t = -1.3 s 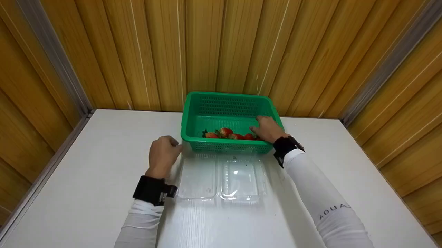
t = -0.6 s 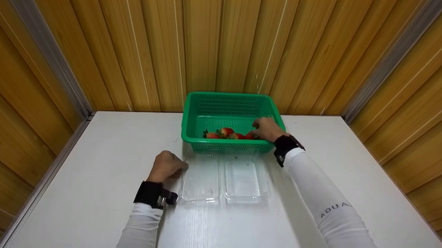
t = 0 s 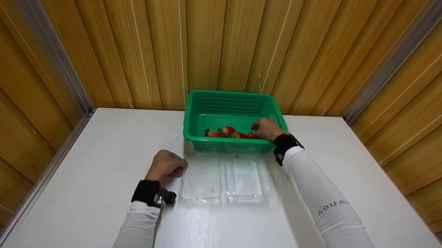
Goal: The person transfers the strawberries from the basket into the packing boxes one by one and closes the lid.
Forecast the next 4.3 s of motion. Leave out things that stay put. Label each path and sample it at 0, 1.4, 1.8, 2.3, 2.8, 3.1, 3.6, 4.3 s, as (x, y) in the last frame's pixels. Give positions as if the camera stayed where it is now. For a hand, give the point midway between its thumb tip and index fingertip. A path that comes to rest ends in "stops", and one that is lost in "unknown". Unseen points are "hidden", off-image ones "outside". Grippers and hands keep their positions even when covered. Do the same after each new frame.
small red strawberry with long stem: (251, 136) (250, 134) (253, 130) (255, 128) (257, 128) (259, 127) (261, 128) (263, 129)
right hand: (254, 135) (254, 134) (257, 130) (259, 128) (262, 129) (264, 129) (266, 129) (268, 131)

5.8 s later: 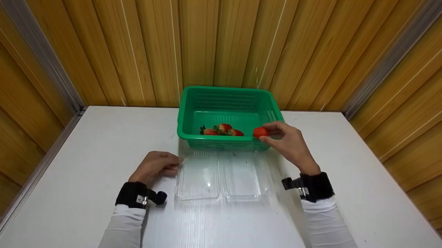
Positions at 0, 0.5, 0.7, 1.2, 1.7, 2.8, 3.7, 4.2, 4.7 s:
small red strawberry with long stem: (260, 133) (258, 141) (256, 145) (255, 151) (252, 154) (248, 159) (239, 168) stops
right hand: (265, 135) (262, 145) (261, 148) (258, 155) (255, 158) (251, 163) stops

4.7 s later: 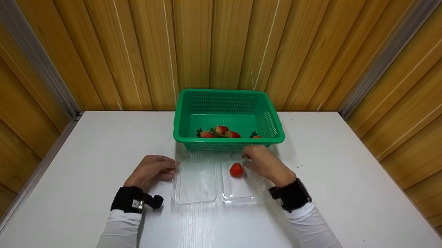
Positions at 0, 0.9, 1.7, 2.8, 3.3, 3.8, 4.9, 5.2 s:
right hand: (247, 164) (250, 160) (254, 145) (257, 132) (258, 132) (260, 137) stops

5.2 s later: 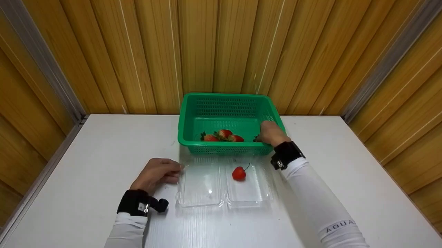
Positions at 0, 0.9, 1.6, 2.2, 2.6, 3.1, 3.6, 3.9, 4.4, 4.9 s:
large strawberry with green leafy cap: (258, 141) (256, 140) (255, 140) (254, 139) (255, 138) (257, 135) (259, 134) (259, 132) (261, 129) (263, 126)
right hand: (262, 142) (262, 142) (260, 144) (259, 144) (259, 142) (261, 141) (262, 141) (265, 139) (264, 135) (262, 129)

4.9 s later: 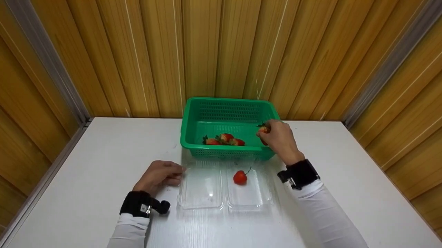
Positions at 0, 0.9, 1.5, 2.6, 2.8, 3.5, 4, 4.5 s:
large strawberry with green leafy cap: (264, 130) (268, 137) (270, 141) (261, 155) (260, 157) (257, 163) (256, 163) (253, 166)
right hand: (264, 133) (269, 137) (271, 141) (262, 158) (261, 160) (257, 168) (255, 169) (252, 172)

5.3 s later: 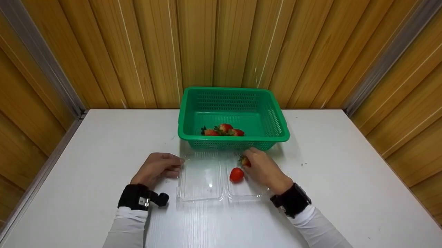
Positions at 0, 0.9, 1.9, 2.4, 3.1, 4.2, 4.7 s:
large strawberry with green leafy cap: (246, 161) (245, 161) (247, 162) (246, 161) (244, 166) (238, 166) (238, 166)
right hand: (248, 165) (247, 167) (247, 163) (247, 163) (247, 159) (250, 150) (253, 148)

